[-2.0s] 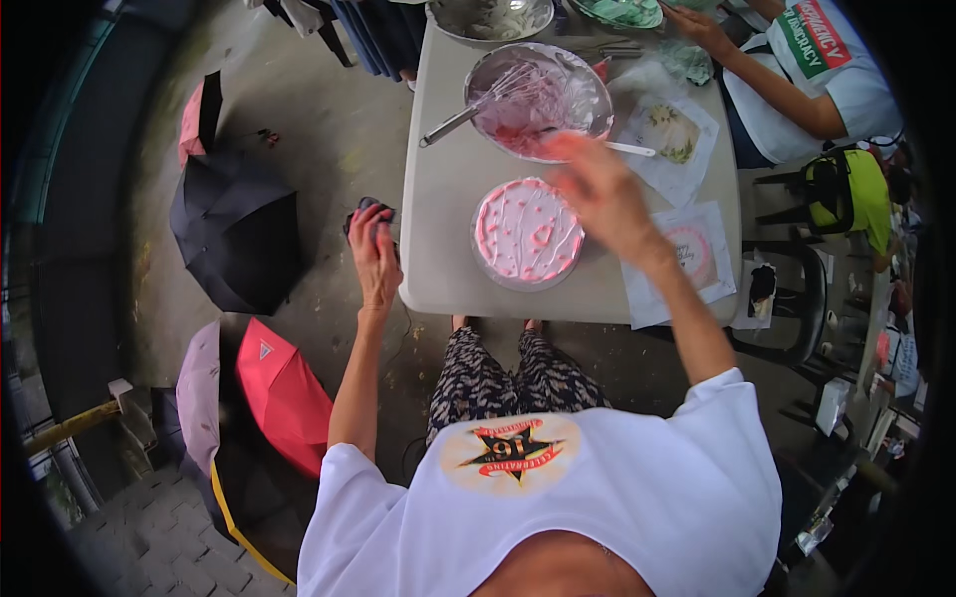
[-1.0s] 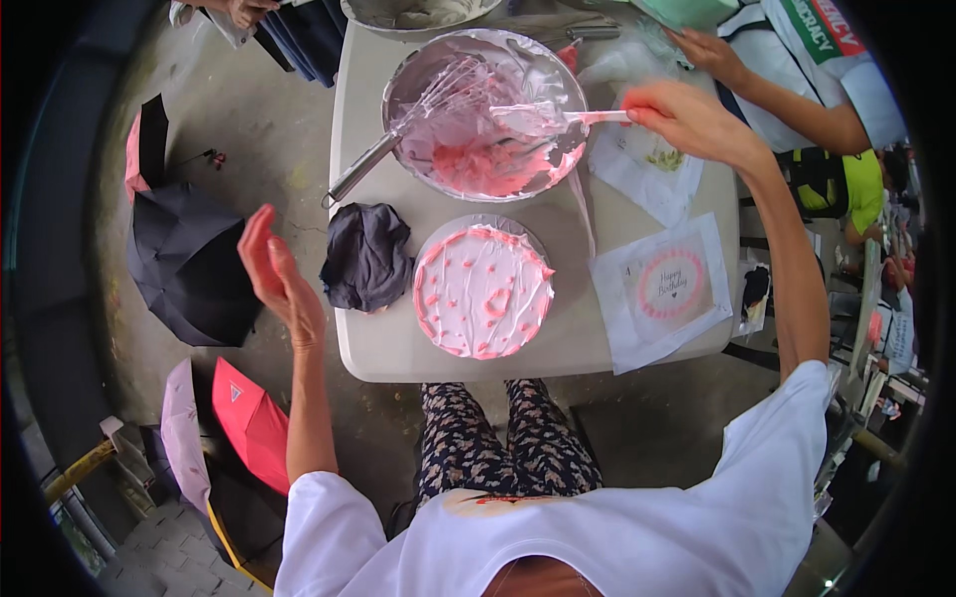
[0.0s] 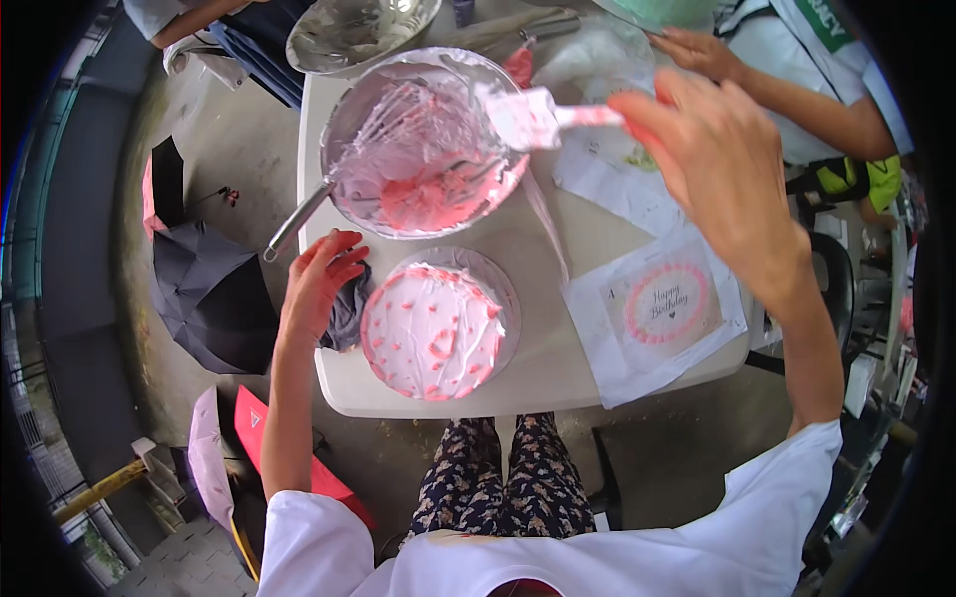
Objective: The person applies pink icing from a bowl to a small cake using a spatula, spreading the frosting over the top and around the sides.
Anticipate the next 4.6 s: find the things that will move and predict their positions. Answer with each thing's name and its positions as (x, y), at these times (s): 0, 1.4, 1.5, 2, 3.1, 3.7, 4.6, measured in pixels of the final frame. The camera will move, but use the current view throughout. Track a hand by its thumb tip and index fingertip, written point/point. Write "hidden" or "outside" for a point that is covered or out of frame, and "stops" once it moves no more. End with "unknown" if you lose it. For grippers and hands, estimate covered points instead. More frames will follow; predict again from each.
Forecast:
white icing spatula: (545, 118) (393, 163) (407, 163) (405, 140) (488, 169) (525, 146) (512, 188)
metal whisk: (338, 175) (338, 175) (338, 175) (349, 171) (372, 237) (337, 163) (337, 163)
left hand: (330, 234)/(349, 235) (352, 237)/(364, 235) (356, 249)/(364, 244) (336, 224)/(328, 182) (325, 307)/(323, 253) (278, 280)/(277, 243) (273, 208)/(254, 155)
right hand: (645, 126)/(634, 99) (531, 152)/(521, 138) (538, 154)/(527, 141) (532, 165)/(523, 152) (571, 212)/(573, 196) (580, 217)/(585, 197) (569, 244)/(570, 228)

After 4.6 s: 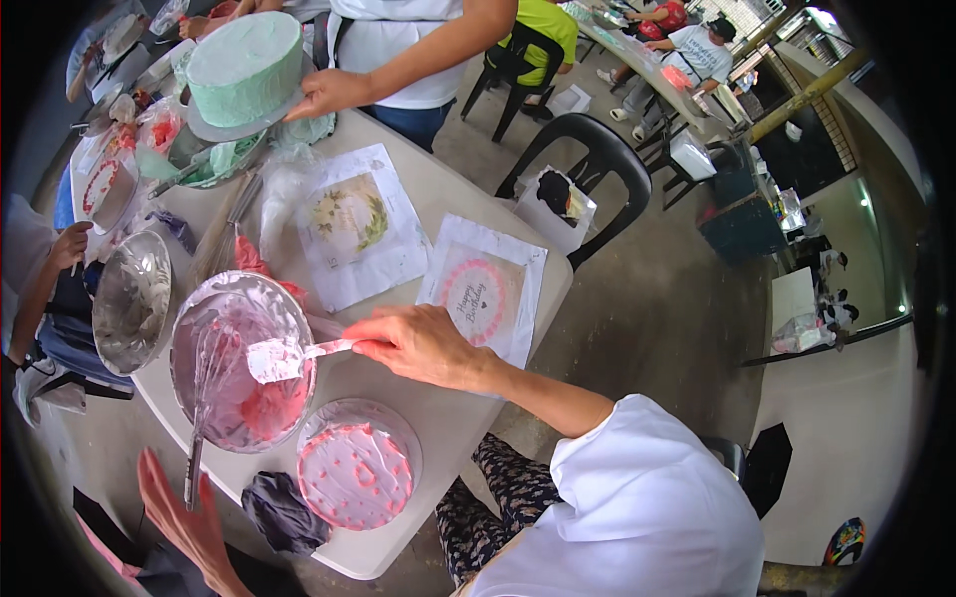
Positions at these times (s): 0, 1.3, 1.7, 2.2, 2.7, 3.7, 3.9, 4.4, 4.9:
white icing spatula: (294, 355) (284, 343) (267, 330) (217, 348) (221, 361) (231, 386) (241, 384) (247, 342) (352, 365)
left hand: (191, 483)/(149, 456) (279, 492)/(252, 476) (259, 537)/(231, 527) (293, 101)/(338, 18) (411, 88)/(438, 43) (263, 225)/(258, 178) (158, 412)/(128, 339) outside (298, 590)/(287, 572)
right hand: (361, 347)/(354, 335) (358, 336)/(348, 323) (335, 307)/(326, 296) (303, 303)/(292, 298) (290, 307)/(283, 307) (287, 362)/(277, 350) (302, 367)/(292, 355) (345, 334)/(336, 321) (420, 355)/(402, 344)

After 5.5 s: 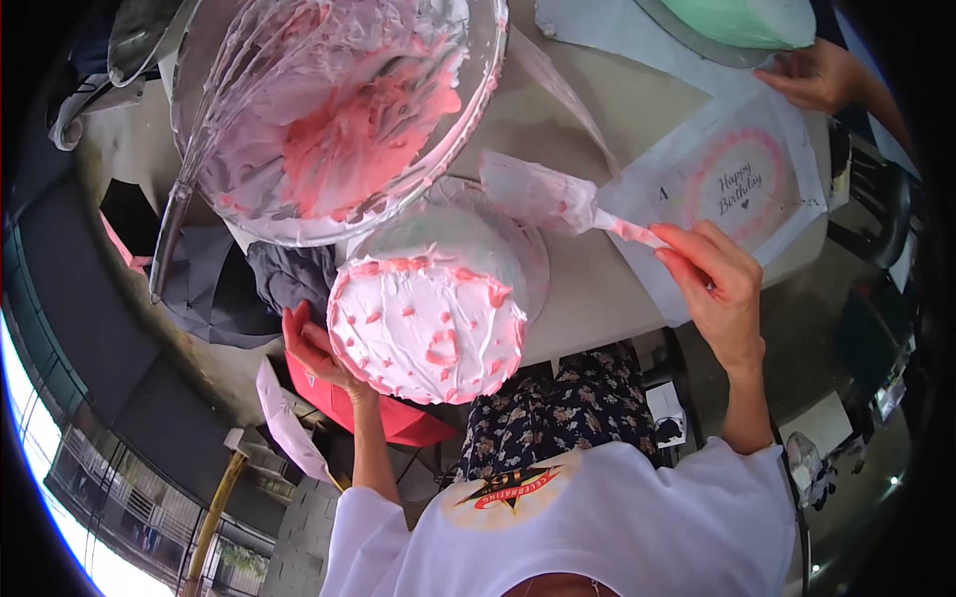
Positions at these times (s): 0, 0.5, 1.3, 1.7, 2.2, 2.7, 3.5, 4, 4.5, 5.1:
white icing spatula: (565, 204) (526, 246) (584, 285) (606, 300) (593, 253) (621, 291) (521, 292) (536, 271) (569, 274) (560, 278)
left hand: (306, 328)/(285, 313) (316, 325)/(273, 320) (291, 304)/(272, 274) (267, 288)/(279, 250) (264, 289)/(283, 250) (242, 302)/(279, 259) (219, 283)/(255, 246) (223, 277)/(261, 237) (223, 271)/(264, 235) (239, 211)/(291, 191)
right hand: (667, 252)/(664, 230) (656, 268)/(648, 240) (673, 332)/(679, 311) (699, 346)/(707, 322) (678, 304)/(681, 285) (690, 346)/(700, 326) (612, 332)/(617, 315) (602, 320)/(606, 305) (629, 335)/(637, 317) (619, 336)/(623, 321)

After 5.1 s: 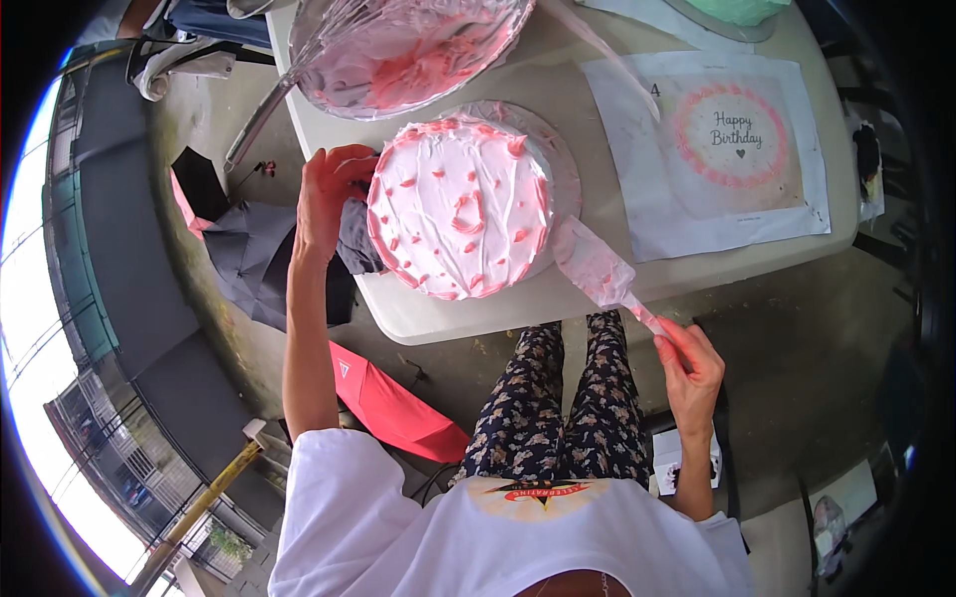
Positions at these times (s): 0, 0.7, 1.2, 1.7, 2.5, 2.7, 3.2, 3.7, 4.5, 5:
white icing spatula: (602, 270) (593, 273) (587, 318) (603, 278) outside outside outside outside outside outside
metal whisk: (296, 67) (296, 67) (296, 67) (296, 67) (299, 51) (322, 50) (313, 47) (324, 43) (319, 50) (328, 48)
left hand: (319, 150)/(367, 152) (302, 147)/(336, 144) (302, 139)/(331, 139) (312, 144)/(348, 145) (270, 105)/(258, 64) (295, 98)/(288, 59) (287, 109)/(279, 64) (295, 131)/(287, 68) (297, 115)/(288, 71) (303, 119)/(297, 69)
right hand: (660, 339)/(664, 320) (660, 340)/(667, 320) (676, 376)/(690, 350) (667, 353)/(676, 330) (709, 63)/(699, 35) outside outside outside outside outside

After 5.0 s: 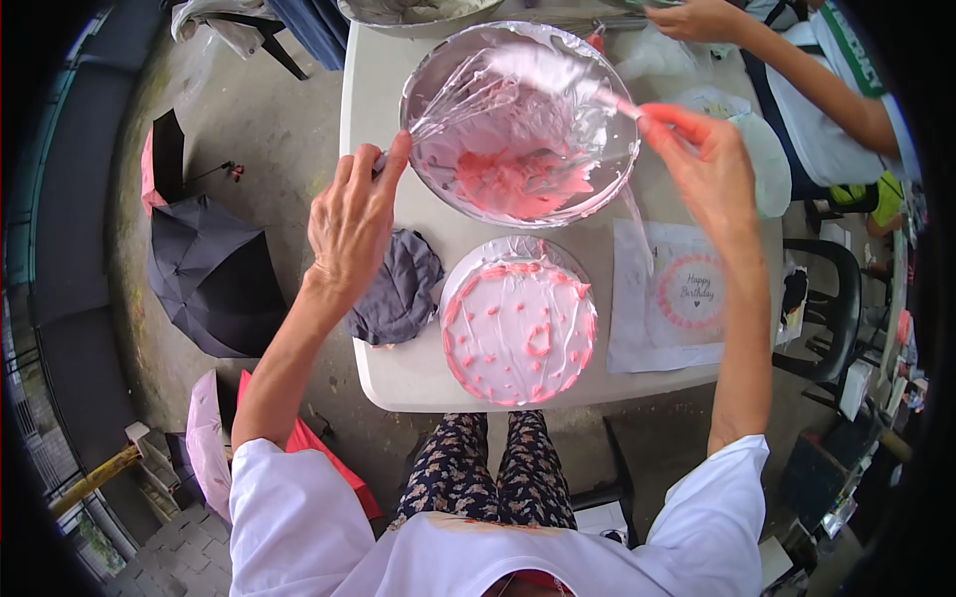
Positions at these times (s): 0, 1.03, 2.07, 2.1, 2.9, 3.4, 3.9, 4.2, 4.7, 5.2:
white icing spatula: (559, 76) (563, 346) (565, 367) (564, 368) (558, 361) (557, 372) (568, 370) (562, 328) (580, 321) (586, 273)
left hand: (382, 180)/(407, 135) (340, 263)/(362, 252) (368, 217)/(390, 230) (370, 218)/(393, 232) (357, 252)/(390, 269) (351, 255)/(388, 277) (334, 251)/(375, 271) (349, 235)/(381, 241) (371, 247)/(397, 259) (359, 289)/(385, 296)
right hand: (650, 119)/(650, 117) (556, 426)/(565, 400) (550, 442)/(564, 419) (549, 441)/(564, 418) (554, 438)/(558, 414) (553, 449)/(558, 425) (565, 454)/(570, 427) (543, 405)/(546, 392) (560, 390)/(554, 376) (581, 355)/(582, 351)

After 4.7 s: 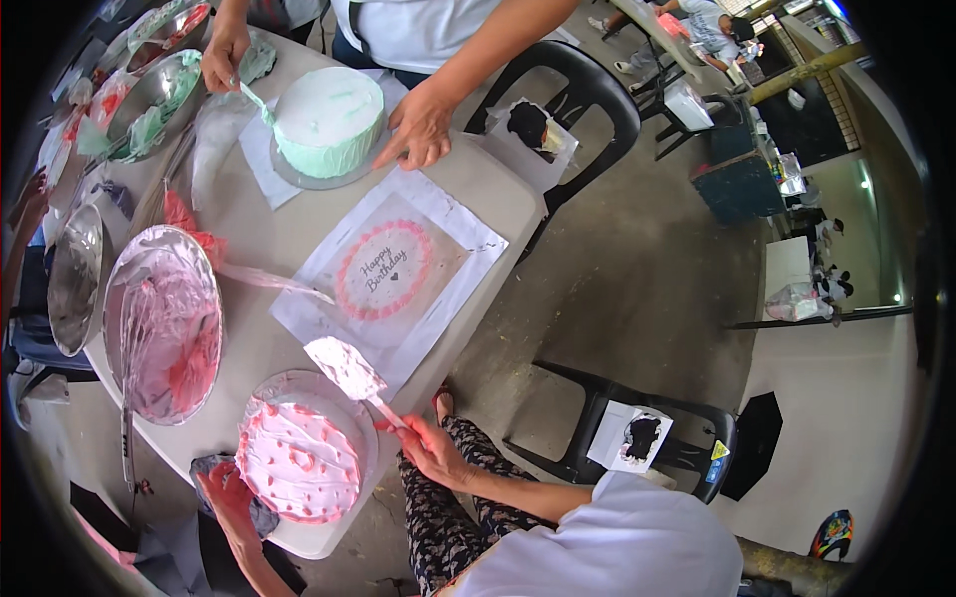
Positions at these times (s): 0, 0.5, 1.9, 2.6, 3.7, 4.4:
white icing spatula: (353, 375) (305, 348) (352, 404) (350, 397) (359, 419) (174, 388)
left hand: (198, 476)/(225, 463) (221, 505)/(247, 491) (247, 544)/(262, 517) (213, 530)/(226, 506) (211, 536)/(233, 514) (125, 450)/(111, 440)
right hand: (397, 433)/(385, 427) (371, 399)/(370, 395) (426, 440)/(408, 423) (423, 427)/(404, 411) (435, 462)/(414, 445) (268, 406)/(249, 381)

